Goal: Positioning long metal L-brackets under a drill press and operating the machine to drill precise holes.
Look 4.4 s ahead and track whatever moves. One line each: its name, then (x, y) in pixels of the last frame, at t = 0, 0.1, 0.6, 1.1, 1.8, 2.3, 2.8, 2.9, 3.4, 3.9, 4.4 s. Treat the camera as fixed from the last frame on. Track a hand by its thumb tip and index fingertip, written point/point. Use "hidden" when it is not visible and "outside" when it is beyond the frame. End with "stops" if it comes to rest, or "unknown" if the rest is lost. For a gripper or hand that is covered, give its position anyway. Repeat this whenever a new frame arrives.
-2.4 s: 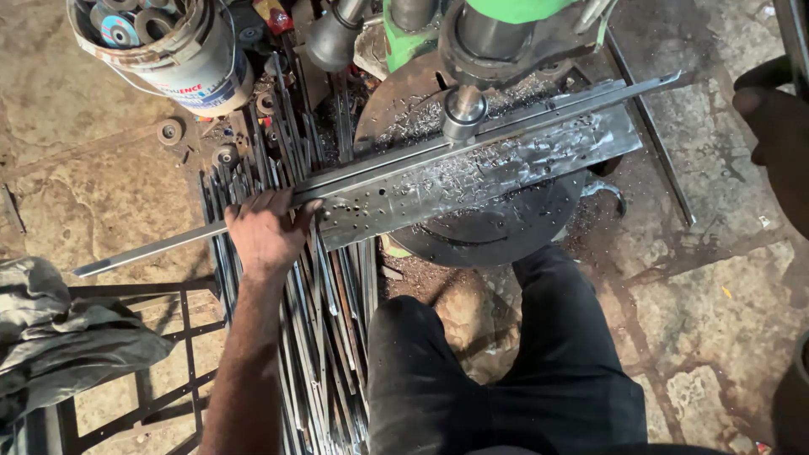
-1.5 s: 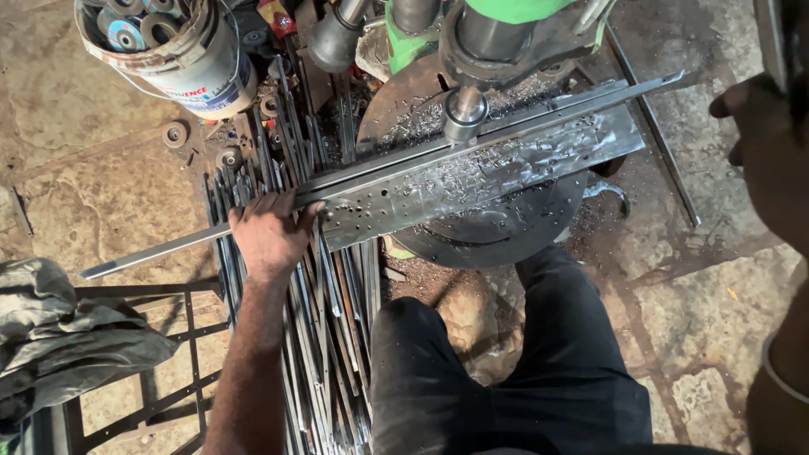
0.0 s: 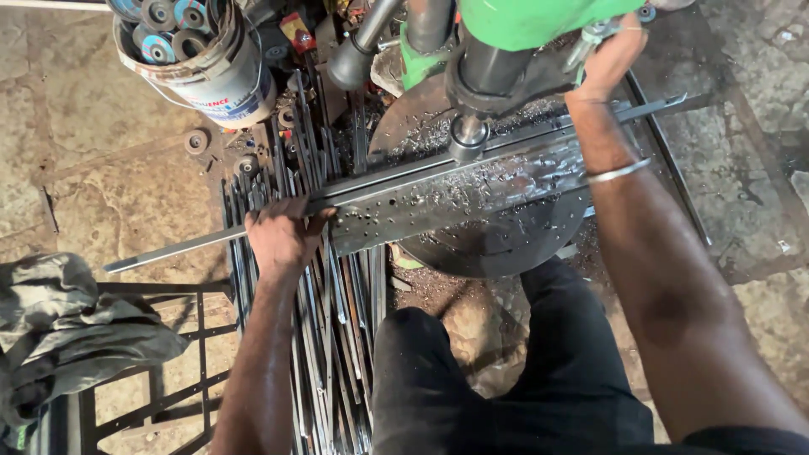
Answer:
long metal L-bracket: (402, 182) (402, 183) (403, 180) (408, 178) (392, 181) (470, 168) (475, 161) stops
drill press feed handle with black grips: (594, 38) (598, 40) (601, 36) (591, 35) outside outside stops
left hand: (332, 212)/(306, 207) (332, 212)/(306, 208) (331, 212)/(311, 206) (330, 211)/(305, 204) (211, 246)/(193, 241) (289, 227)/(252, 214) (301, 220)/(275, 230) (302, 218)/(279, 220) (301, 219)/(278, 210) (309, 221)/(287, 222) (302, 212)/(286, 209)
right hand: outside/(620, 5) outside/(610, 10) (603, 11)/(612, 6) (592, 10)/(589, 4) outside/(804, 64) (659, 123)/(643, 146) (557, 146)/(569, 130) (555, 146)/(569, 131) (550, 149)/(566, 139) (557, 147)/(574, 131) (551, 147)/(569, 136)

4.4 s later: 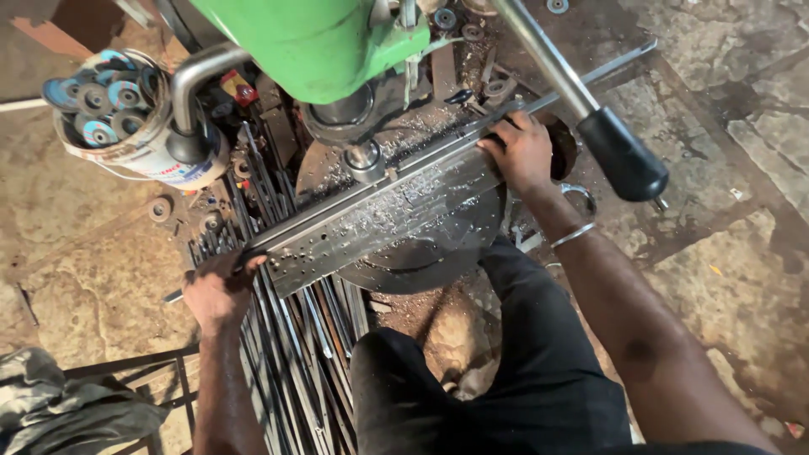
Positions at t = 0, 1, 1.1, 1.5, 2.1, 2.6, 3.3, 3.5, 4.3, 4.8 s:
long metal L-bracket: (412, 171) (424, 163) (424, 165) (424, 166) (424, 167) (425, 166) (425, 161) (429, 159) (431, 152) (432, 152)
drill press feed handle with black grips: (580, 101) (580, 101) (580, 101) (594, 85) (501, 123) (507, 117) (481, 66) (468, 47) (467, 31) (461, 2)
left hand: (257, 254)/(244, 254) (270, 255)/(251, 252) (274, 255)/(255, 256) (280, 254)/(262, 254) (280, 254)/(260, 252) (280, 250)/(263, 253) (279, 249)/(261, 248) (278, 249)/(261, 255) (279, 248)/(259, 249) (277, 248)/(259, 246)
right hand: (479, 144)/(492, 130) (549, 101)/(546, 82) unknown

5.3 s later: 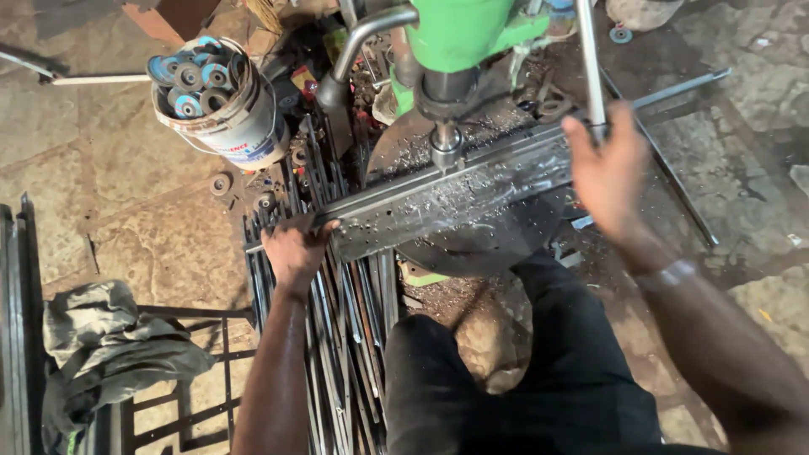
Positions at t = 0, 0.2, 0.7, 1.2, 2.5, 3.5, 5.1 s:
long metal L-bracket: (488, 155) (495, 167) (493, 192) (555, 153) (555, 152) (536, 160) (509, 163)
drill press feed handle with black grips: (594, 88) (694, 95) (678, 119) (678, 119) (678, 119) (682, 94) hidden
left hand: (337, 223)/(319, 221) (331, 228)/(313, 244) (313, 286)/(291, 278) (380, 232)/(358, 220) (383, 228)/(368, 220) (389, 222)/(374, 214) (388, 219)/(384, 211)
right hand: (573, 117)/(598, 119) (748, 129)/(729, 102) (543, 186)/(553, 165) (545, 168)/(561, 147) (543, 164)/(560, 149) (675, 110)/(681, 124) unknown

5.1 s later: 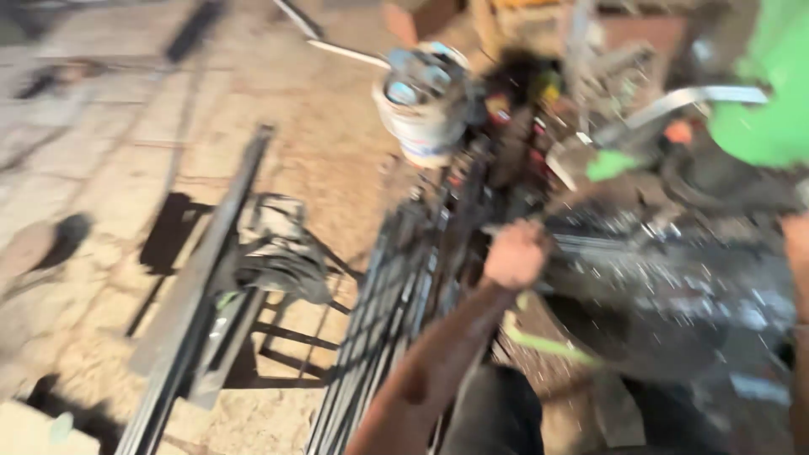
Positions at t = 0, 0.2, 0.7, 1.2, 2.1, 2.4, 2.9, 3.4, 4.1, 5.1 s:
long metal L-bracket: (708, 257) (684, 275) (676, 275) (711, 273) (689, 306) outside (227, 230) (351, 320) (343, 305) (382, 226)
left hand: (541, 248)/(540, 238) (550, 266)/(548, 254) (548, 266)/(547, 258) (542, 256)/(542, 252) (506, 311)/(495, 277) (503, 329)/(488, 309) (472, 410)/(462, 383) (409, 323)/(392, 318) (445, 298)/(428, 301) (451, 243)/(441, 230)

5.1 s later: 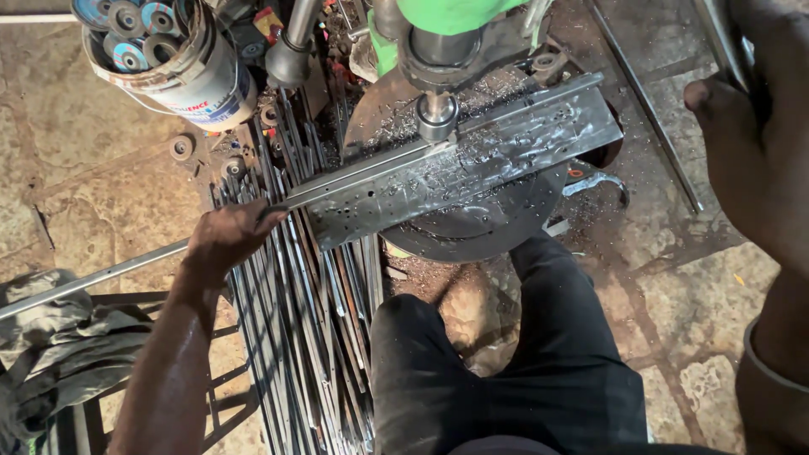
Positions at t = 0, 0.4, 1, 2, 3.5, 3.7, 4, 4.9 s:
long metal L-bracket: (183, 246) (181, 247) (181, 248) (181, 248) (191, 260) (195, 260) (197, 259) (192, 253)
drill press feed handle with black grips: (727, 53) (705, 50) (689, 52) (669, 61) hidden (760, 74) (729, 29) (661, 46)
left hand: (278, 216)/(260, 207) (280, 220)/(260, 215) (280, 219)/(259, 213) (283, 223)/(261, 216) (283, 236)/(249, 253) (284, 239)/(255, 250) (284, 238)/(257, 247) (279, 225)/(271, 212)
right hand: (707, 78)/(720, 6) (694, 75)/(716, 8) (689, 81)/(704, 12) (670, 90)/(677, 21) unknown

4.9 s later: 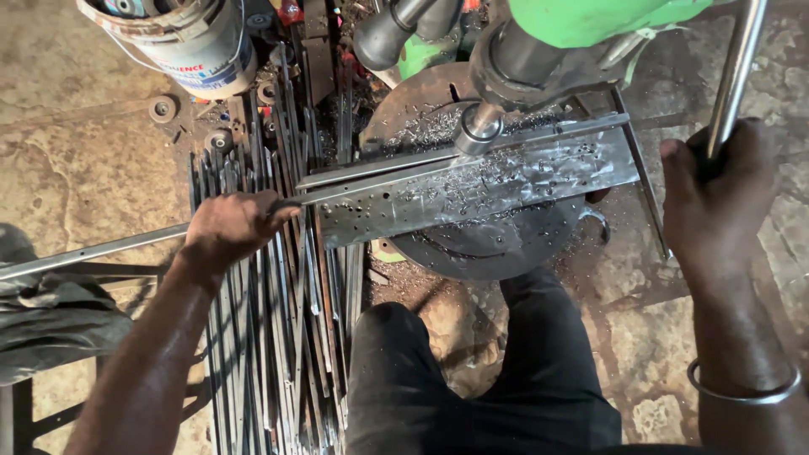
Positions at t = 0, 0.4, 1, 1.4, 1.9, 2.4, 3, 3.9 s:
drill press feed handle with black grips: (731, 101) (765, 109) (730, 109) (728, 107) (691, 104) (605, 55) (606, 43) outside
left hand: (280, 212)/(274, 197) (287, 226)/(265, 209) (284, 213)/(267, 190) (287, 214)/(268, 193) (290, 206)/(264, 204) (289, 208)/(269, 196) (292, 202)/(264, 213) (288, 204)/(273, 206)
right hand: (673, 145)/(704, 169) (703, 161)/(733, 174) (678, 150)/(705, 168) (670, 149)/(697, 165) (642, 136)/(670, 153) (589, 47)/(599, 55) (630, 13)/(614, 14) outside

